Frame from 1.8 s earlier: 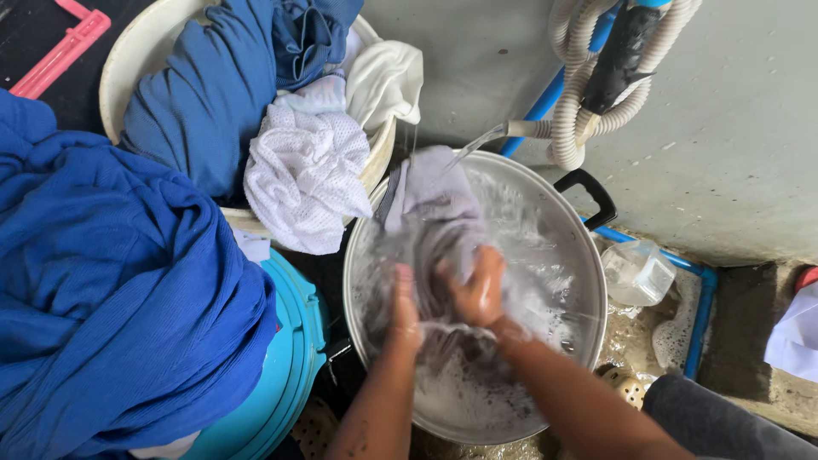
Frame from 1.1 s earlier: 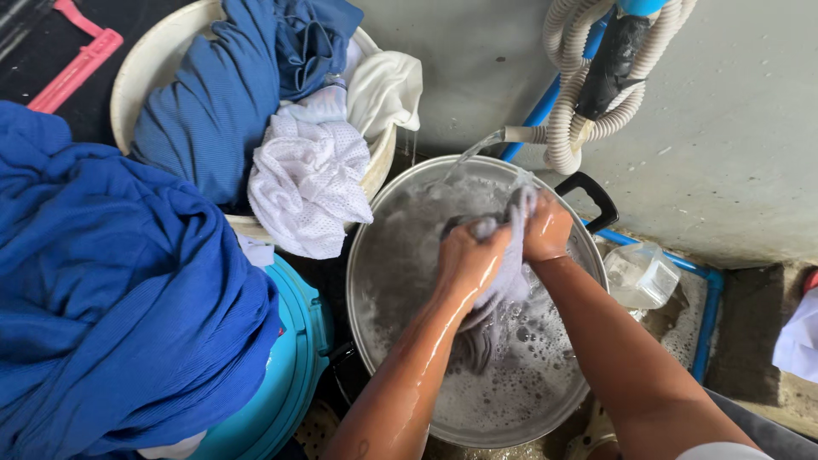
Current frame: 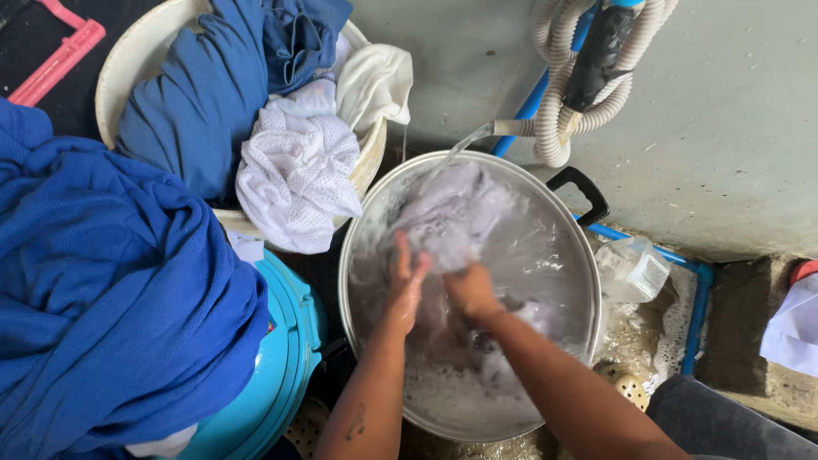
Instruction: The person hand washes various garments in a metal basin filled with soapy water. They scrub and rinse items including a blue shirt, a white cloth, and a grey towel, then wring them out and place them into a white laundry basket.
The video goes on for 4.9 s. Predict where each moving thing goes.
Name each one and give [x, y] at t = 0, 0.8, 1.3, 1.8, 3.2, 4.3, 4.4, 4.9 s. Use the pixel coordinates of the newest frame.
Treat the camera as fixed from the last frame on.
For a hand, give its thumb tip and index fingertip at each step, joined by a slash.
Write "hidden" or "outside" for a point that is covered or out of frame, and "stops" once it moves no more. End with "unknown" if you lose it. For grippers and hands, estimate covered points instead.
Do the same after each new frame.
light grey garment: [454, 230] [464, 241] [437, 226] [446, 235] [448, 255] [449, 246] [442, 249] [421, 271]
left hand: [427, 255]/[405, 235] [453, 201]/[440, 193] [434, 273]/[399, 271] [452, 251]/[455, 250] [419, 253]/[438, 249] [405, 282]/[387, 268] [397, 273]/[375, 269] [401, 260]/[428, 257]
right hand: [430, 275]/[455, 264] [482, 207]/[494, 215] [461, 276]/[469, 276] [438, 266]/[450, 258] [399, 353]/[416, 335] [534, 266]/[533, 264] [541, 251]/[546, 248] [370, 361]/[387, 337]

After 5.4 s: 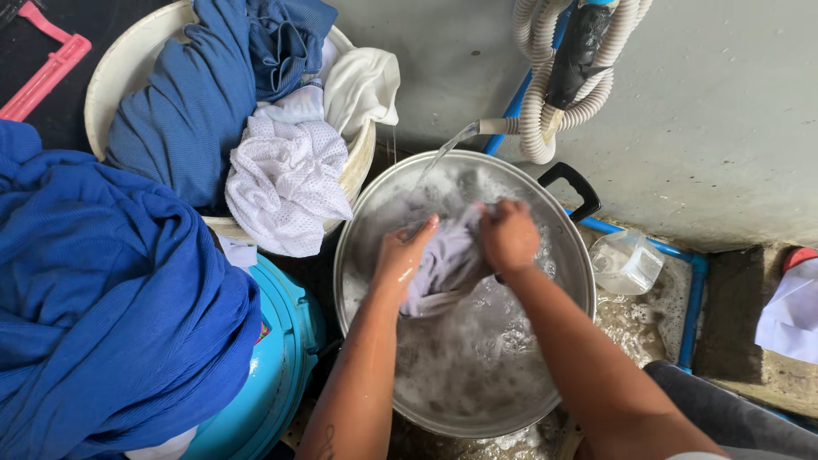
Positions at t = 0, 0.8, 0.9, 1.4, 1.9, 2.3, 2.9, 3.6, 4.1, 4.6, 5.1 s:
light grey garment: [447, 262] [446, 261] [451, 260] [555, 407] [516, 404] [523, 375] [613, 284] [559, 322] [485, 311] [472, 283] [474, 208]
left hand: [432, 227]/[411, 216] [449, 371]/[446, 347] [449, 381]/[444, 358] [561, 348]/[533, 213] [541, 314]/[526, 279] [485, 286]/[509, 245] [459, 273]/[459, 256] [498, 290]/[503, 249] [444, 365]/[436, 339] [464, 351]/[437, 316] [442, 234]/[423, 218]
right hand: [480, 212]/[494, 204] [505, 368]/[511, 347] [514, 381]/[515, 362] [635, 304]/[617, 228] [577, 385]/[564, 282] [571, 301]/[576, 288] outside [686, 272]/[677, 254] [550, 343]/[538, 318] [469, 356]/[461, 333] [455, 248]/[459, 230]

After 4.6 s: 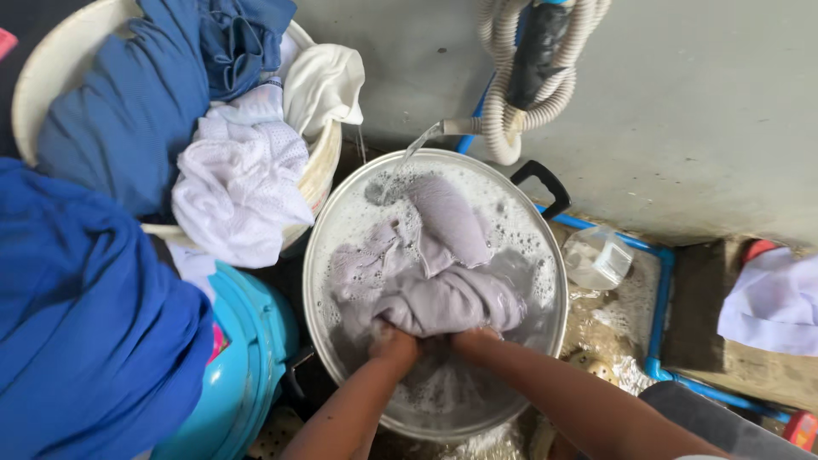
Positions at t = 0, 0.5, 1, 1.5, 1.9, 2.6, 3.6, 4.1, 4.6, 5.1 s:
light grey garment: [437, 275] [438, 202] [439, 234] [472, 289] [561, 339] [489, 310] [464, 333] [465, 321] [519, 287] [451, 239]
left hand: [430, 340]/[404, 308] [407, 228]/[389, 213] [402, 323]/[387, 296] [387, 300]/[374, 264] [627, 322]/[589, 156] [541, 249]/[504, 211] [479, 224]/[457, 214] [487, 228]/[438, 208] [490, 242]/[469, 202] [519, 219]/[500, 228]
right hand: [435, 345]/[428, 324] [421, 242]/[425, 224] [467, 360]/[466, 339] [579, 256]/[575, 239] [677, 230]/[708, 196] [480, 299]/[454, 269] [425, 307]/[423, 274] [451, 246]/[460, 238] [471, 240]/[482, 221] [407, 204]/[422, 206]

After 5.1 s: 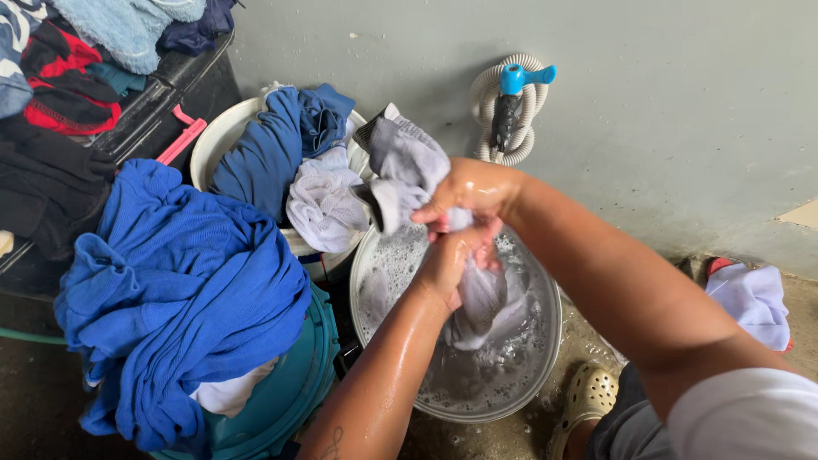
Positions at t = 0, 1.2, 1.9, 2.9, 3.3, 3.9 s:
light grey garment: [454, 236] [393, 197] [398, 211] [408, 223] [423, 194] [383, 211]
left hand: [493, 220]/[483, 228] [381, 187]/[342, 179] [427, 217]/[421, 211] [415, 192]/[410, 199] [419, 220]/[390, 210] [446, 229]/[444, 226]
right hand: [426, 215]/[435, 220] [375, 178]/[402, 179] [364, 199]/[379, 187] [411, 258]/[419, 248] [426, 188]/[452, 172] [388, 224]/[389, 203]

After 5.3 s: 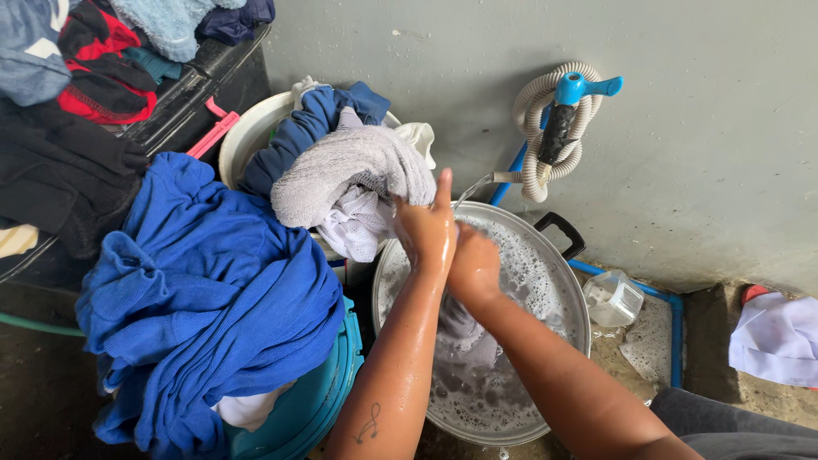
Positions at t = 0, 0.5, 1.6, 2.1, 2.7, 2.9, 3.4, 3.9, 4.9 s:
light grey garment: [390, 179] [394, 158] [357, 161] [355, 157] [371, 154] [368, 155] [376, 159] [395, 150] [382, 148]
left hand: [444, 181]/[411, 176] [480, 234]/[458, 217] [436, 156]/[425, 169] [430, 194]/[404, 189] [482, 244]/[450, 226] [456, 224]/[432, 214] [510, 234]/[505, 244] [493, 208]/[483, 172] [459, 222]/[447, 208]
right hand: [438, 238]/[454, 229] [423, 199]/[440, 183] [453, 245]/[417, 220] [419, 256]/[436, 252] [421, 214]/[437, 196] [417, 236]/[426, 212] [433, 200]/[416, 182] [492, 272]/[442, 272] [415, 215]/[424, 193]

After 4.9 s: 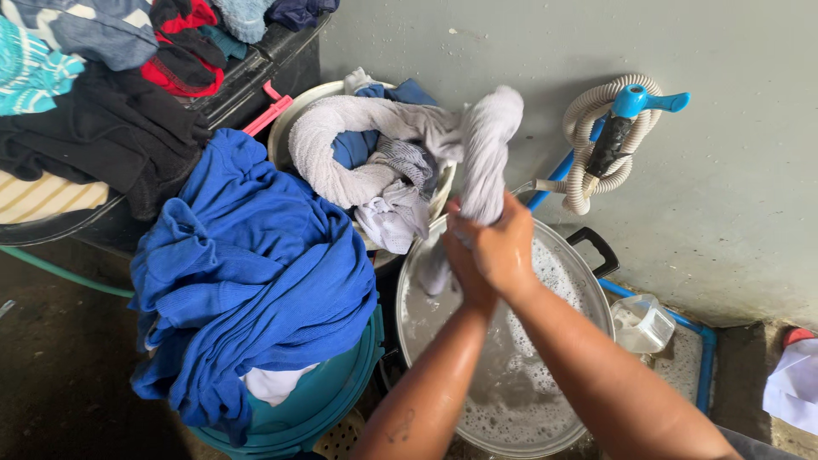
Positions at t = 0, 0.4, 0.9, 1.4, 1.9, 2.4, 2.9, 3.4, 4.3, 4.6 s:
light grey garment: [428, 147] [411, 161] [403, 182] [387, 171] [390, 167] [387, 169] [411, 180] [392, 167] [353, 134] [362, 135]
left hand: [494, 230]/[483, 215] [509, 242]/[505, 232] [487, 199]/[483, 218] [463, 213]/[459, 214] [514, 267]/[467, 233] [520, 268]/[520, 261] [572, 258]/[553, 246] [525, 239]/[511, 235] [411, 135]/[369, 86] [386, 154]/[358, 126]
right hand: [457, 218]/[468, 196] [450, 226]/[447, 196] [484, 234]/[444, 232] [451, 271]/[461, 253] [493, 205]/[507, 192] [469, 256]/[482, 232] [574, 263]/[497, 242] [487, 293]/[488, 270] [407, 120]/[421, 78] [380, 185]/[380, 128]

